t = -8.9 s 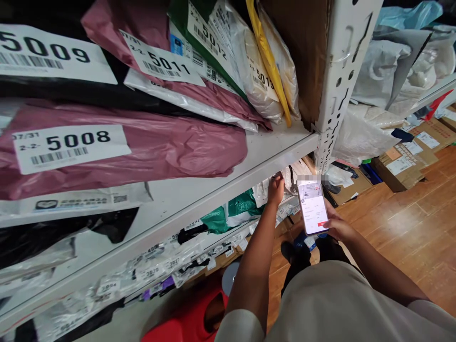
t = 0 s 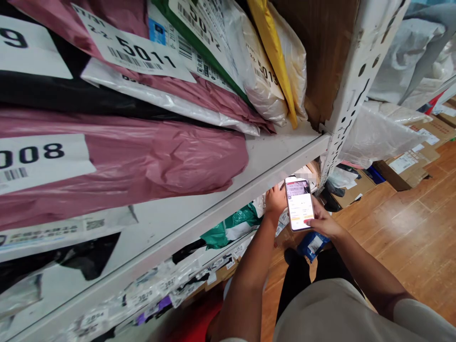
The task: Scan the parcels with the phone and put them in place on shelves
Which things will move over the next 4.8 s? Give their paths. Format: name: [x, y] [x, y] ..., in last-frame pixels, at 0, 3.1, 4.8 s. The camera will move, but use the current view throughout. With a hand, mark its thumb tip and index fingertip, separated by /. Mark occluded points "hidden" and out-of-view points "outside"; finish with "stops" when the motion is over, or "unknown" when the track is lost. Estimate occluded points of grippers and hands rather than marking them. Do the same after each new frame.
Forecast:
smartphone: [299, 202] [303, 189] [291, 197]
right hand: [303, 224]/[300, 195] [303, 196]/[305, 183] [292, 197]/[292, 185]

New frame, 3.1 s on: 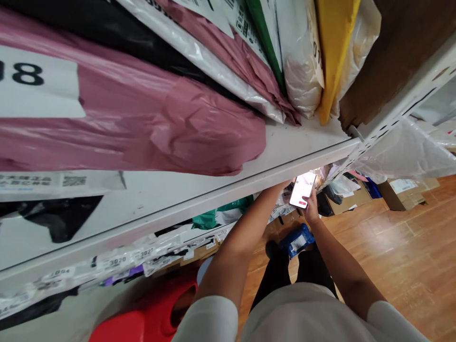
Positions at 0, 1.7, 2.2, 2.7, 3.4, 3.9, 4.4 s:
smartphone: [303, 189] [291, 195] [291, 198] [308, 211] [326, 223] [318, 212] [302, 199]
right hand: [302, 197]/[306, 184] [292, 195]/[294, 183] [295, 207]/[294, 184] [314, 232]/[310, 203] [333, 244]/[328, 216] [322, 230]/[320, 205] [304, 206]/[305, 195]

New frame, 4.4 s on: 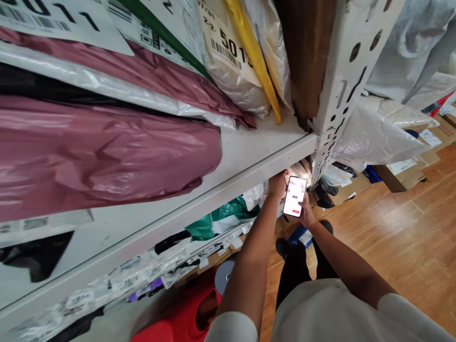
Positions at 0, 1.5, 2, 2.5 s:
smartphone: [295, 197] [285, 187] [288, 192] [311, 204]
right hand: [297, 203]/[298, 192] [291, 178]/[284, 176] [295, 211]/[288, 184] [314, 225]/[310, 191]

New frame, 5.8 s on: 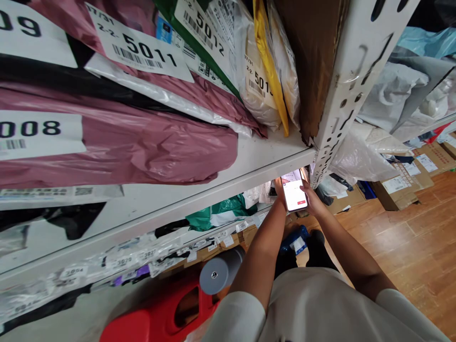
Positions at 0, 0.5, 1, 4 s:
smartphone: [294, 189] [295, 193] [308, 219] [300, 215]
right hand: [297, 188]/[295, 180] [299, 206]/[295, 183] [312, 239]/[307, 208] [303, 238]/[300, 203]

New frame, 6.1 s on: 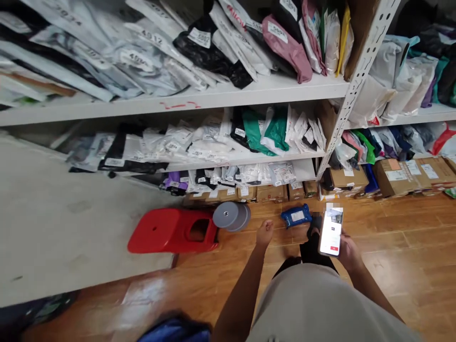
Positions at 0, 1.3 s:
smartphone: [331, 230] [337, 294]
right hand: [338, 233]/[333, 221] [336, 295]/[333, 276]

